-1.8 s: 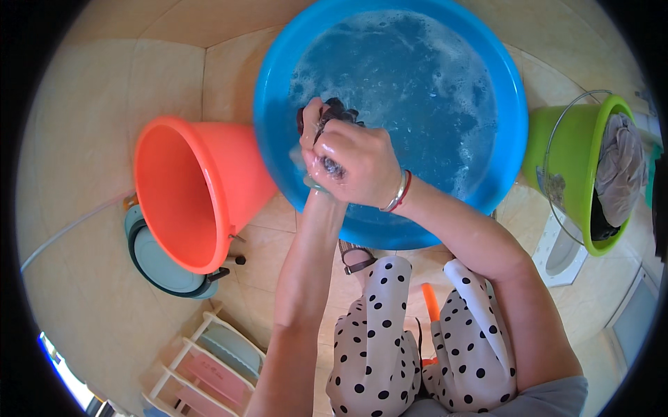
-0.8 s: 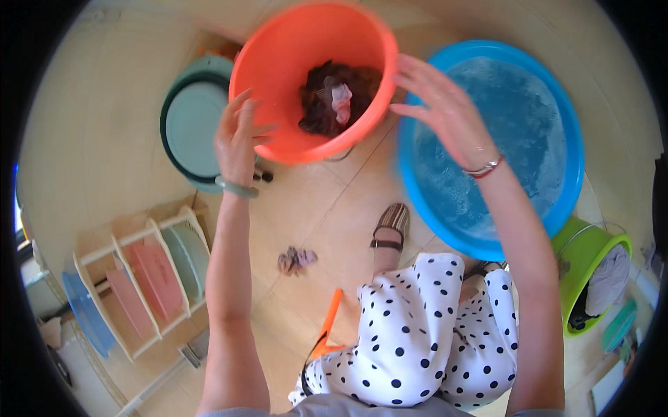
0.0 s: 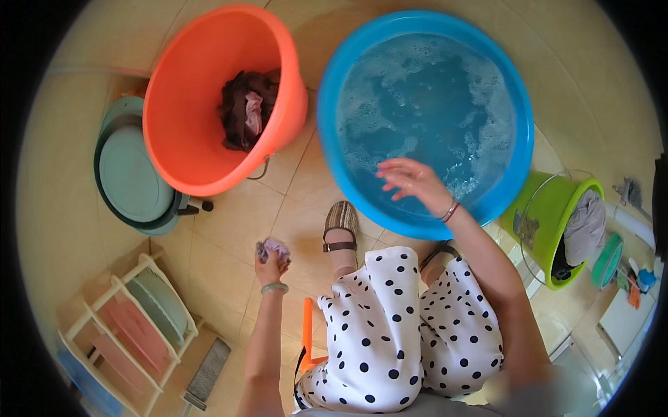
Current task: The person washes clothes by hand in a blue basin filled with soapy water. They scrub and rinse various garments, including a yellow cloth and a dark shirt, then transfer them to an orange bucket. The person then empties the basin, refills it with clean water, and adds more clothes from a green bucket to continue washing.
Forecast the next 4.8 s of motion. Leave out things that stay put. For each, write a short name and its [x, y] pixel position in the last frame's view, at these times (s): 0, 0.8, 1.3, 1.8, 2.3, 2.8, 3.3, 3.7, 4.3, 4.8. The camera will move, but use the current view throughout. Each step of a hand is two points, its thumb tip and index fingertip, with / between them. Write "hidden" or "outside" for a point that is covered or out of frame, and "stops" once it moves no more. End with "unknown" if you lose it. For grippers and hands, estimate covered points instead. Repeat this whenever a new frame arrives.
bunch of lilac, grey and beige socks: [273, 250] [428, 135] [428, 133] [417, 152] [402, 162] [393, 158] [390, 171] [395, 174] [398, 152] [380, 135]
left hand: [275, 249]/[268, 244] [372, 127]/[376, 118] [402, 153]/[402, 137] [425, 192]/[430, 194] [403, 171]/[412, 189] [395, 175]/[412, 182] [402, 185]/[406, 178] [400, 184]/[412, 183] [391, 134]/[401, 130] [368, 122]/[369, 118]
right hand: [391, 174]/[383, 165] [458, 145]/[451, 139] [481, 162]/[485, 138] [443, 181]/[445, 175] [430, 172]/[428, 166] [423, 146]/[425, 139] [425, 170]/[432, 156] [428, 144]/[430, 132] [424, 141]/[419, 125] [413, 126]/[415, 115]

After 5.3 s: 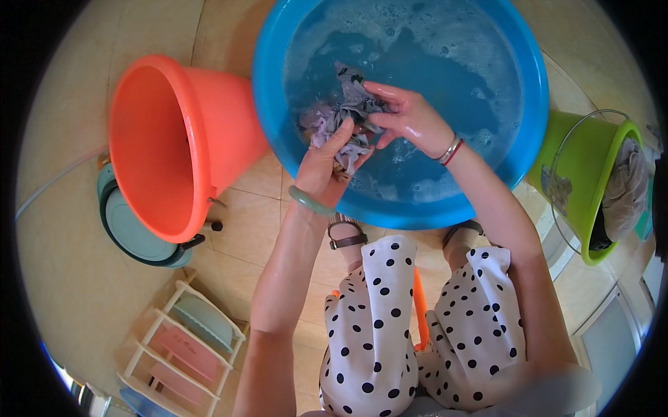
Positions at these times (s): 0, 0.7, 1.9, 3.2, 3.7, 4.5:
bunch of lilac, grey and beige socks: [341, 123] [316, 124] [374, 106] [380, 102] [355, 101] [382, 104]
left hand: [347, 123]/[352, 114] [309, 115]/[308, 109] [354, 63]/[391, 80] [364, 63]/[393, 71] [350, 75]/[363, 76] [369, 85]/[390, 85]
right hand: [374, 119]/[362, 89] [367, 146]/[367, 130] [347, 176]/[344, 151] [356, 155]/[358, 137] [334, 116]/[344, 110] [383, 101]/[385, 87]

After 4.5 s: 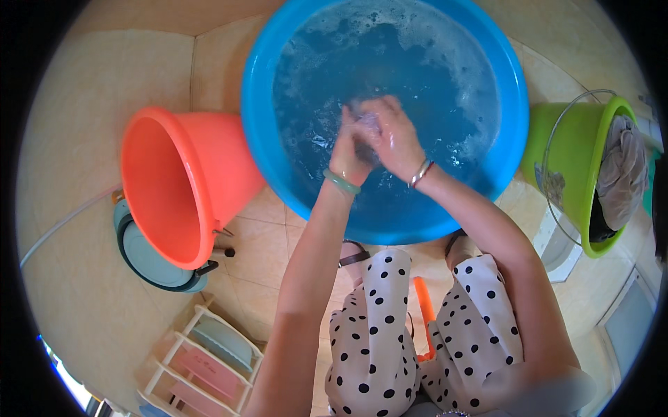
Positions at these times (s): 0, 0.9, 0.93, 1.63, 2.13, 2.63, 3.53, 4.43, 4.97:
bunch of lilac, grey and beige socks: [364, 127] [365, 112] [366, 110] [348, 136] [361, 126] [347, 115] [429, 74] [488, 75] [467, 82]
left hand: [351, 110]/[373, 107] [330, 101]/[341, 104] [330, 102]/[340, 103] [323, 98]/[353, 101] [326, 101]/[345, 106] [341, 124]/[329, 120] [421, 23]/[512, 73] [552, 50]/[536, 61] [544, 126]/[520, 134]
right hand: [363, 125]/[364, 111] [380, 88]/[389, 85] [383, 89]/[392, 84] [306, 203]/[307, 177] [366, 92]/[375, 93] [386, 111]/[392, 102] [515, 1]/[403, 11] outside [365, 20]/[319, 12]

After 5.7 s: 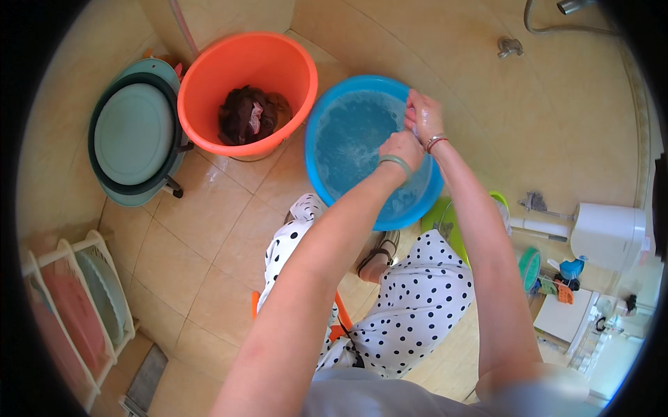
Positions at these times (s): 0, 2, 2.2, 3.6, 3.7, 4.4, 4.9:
bunch of lilac, grey and beige socks: [415, 132] [173, 241] [181, 242] hidden hidden hidden hidden
green bucket of clothes: [464, 224] [464, 225] [474, 233] [415, 350] [411, 358] [405, 372] [405, 372]
large blue plastic basin: [374, 152] [374, 152] [374, 152] [374, 152] [374, 152] [374, 152] [389, 152]
left hand: [424, 143]/[409, 145] [155, 249]/[168, 241] [169, 238]/[163, 235] [431, 338]/[428, 321] [426, 347]/[423, 330] [472, 305]/[465, 289] [334, 134]/[320, 128]
right hand: [411, 89]/[408, 105] [468, 254]/[455, 253] [481, 268]/[468, 269] [391, 373]/[388, 371] [387, 381]/[384, 378] [439, 381]/[436, 375] [424, 201]/[412, 208]

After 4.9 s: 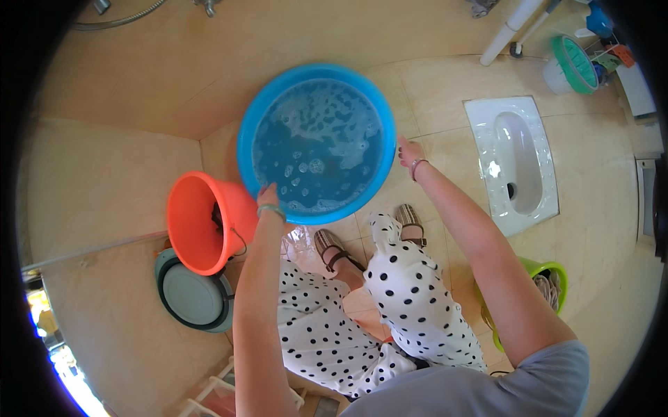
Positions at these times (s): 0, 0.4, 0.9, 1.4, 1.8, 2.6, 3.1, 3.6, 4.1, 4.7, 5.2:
large blue plastic basin: [317, 144] [316, 147] [336, 150] [395, 147] [437, 148] [465, 161] [470, 162] [470, 163] [471, 162] [474, 162] [477, 160]
left hand: [273, 181]/[268, 183] [260, 201]/[266, 206] [273, 200]/[277, 207] [319, 177]/[316, 180] [364, 155]/[357, 162] [397, 163]/[388, 163] [414, 162]/[399, 162] [415, 165]/[403, 162] [418, 162]/[409, 158] [430, 157]/[419, 153] [444, 150]/[431, 144]
right hand: [396, 135]/[398, 148] [382, 134]/[391, 138] [408, 145]/[415, 147] [463, 166]/[466, 172] [494, 184]/[494, 192] [509, 206]/[507, 211] [509, 204]/[506, 211] [508, 205]/[506, 210] [506, 204]/[504, 213] stops

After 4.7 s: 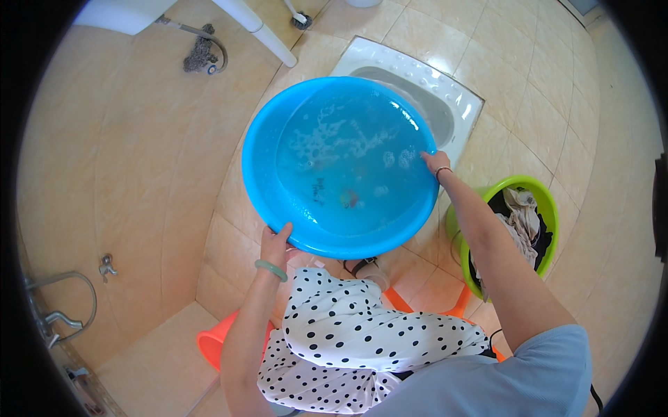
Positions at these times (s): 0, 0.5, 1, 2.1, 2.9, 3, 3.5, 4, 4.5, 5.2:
large blue plastic basin: [340, 168] [339, 166] [339, 161] [337, 139] [352, 163] [348, 166] [338, 171] [345, 150] [343, 145] [357, 129]
left hand: [288, 220]/[286, 218] [287, 212]/[283, 208] [285, 199]/[280, 194] [275, 125]/[267, 122] [310, 220]/[312, 220] [303, 222]/[303, 223] [288, 220]/[288, 220] [283, 173]/[283, 174] [284, 150]/[285, 152] [347, 110]/[332, 114]
right hand: [420, 152]/[430, 157] [419, 151]/[429, 157] [420, 150]/[431, 156] [412, 160]/[421, 168] [431, 137]/[443, 136] [426, 142]/[437, 143] [421, 150]/[434, 148] [431, 164]/[438, 165] [421, 178]/[421, 180] [419, 187]/[414, 189]

